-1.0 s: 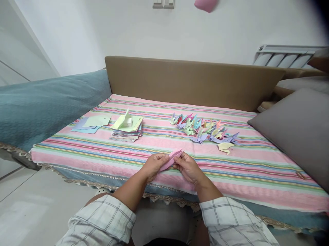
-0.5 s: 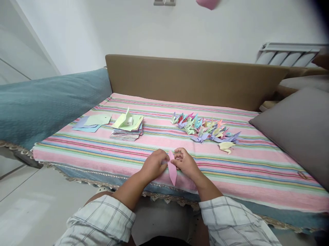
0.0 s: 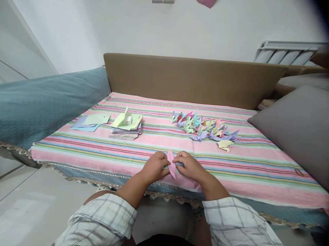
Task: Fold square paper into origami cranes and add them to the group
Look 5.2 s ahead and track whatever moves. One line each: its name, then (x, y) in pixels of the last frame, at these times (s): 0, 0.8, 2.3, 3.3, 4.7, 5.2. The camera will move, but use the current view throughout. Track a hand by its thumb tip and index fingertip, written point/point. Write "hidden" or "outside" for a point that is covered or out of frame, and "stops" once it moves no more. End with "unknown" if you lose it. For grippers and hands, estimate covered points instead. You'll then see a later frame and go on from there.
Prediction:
pink folded origami paper: (172, 165) (171, 158) (171, 157) (170, 157) (170, 155) (167, 151)
left hand: (170, 170)/(171, 165) (170, 165)/(168, 166) (170, 162)/(167, 165) (169, 163)/(169, 159) (173, 158)/(167, 160) (170, 155)/(167, 157)
right hand: (178, 165)/(172, 162) (173, 162)/(174, 164) (174, 161)/(175, 165) (175, 161)/(171, 157) (175, 153)/(174, 153) (171, 156)/(175, 156)

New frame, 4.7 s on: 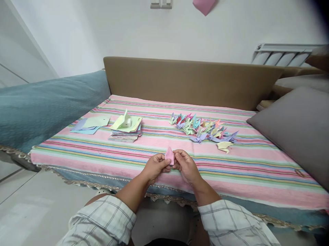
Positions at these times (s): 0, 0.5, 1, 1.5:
right hand: (175, 155)/(173, 155) (170, 158)/(174, 157) (171, 161)/(169, 161) (174, 156)/(173, 155)

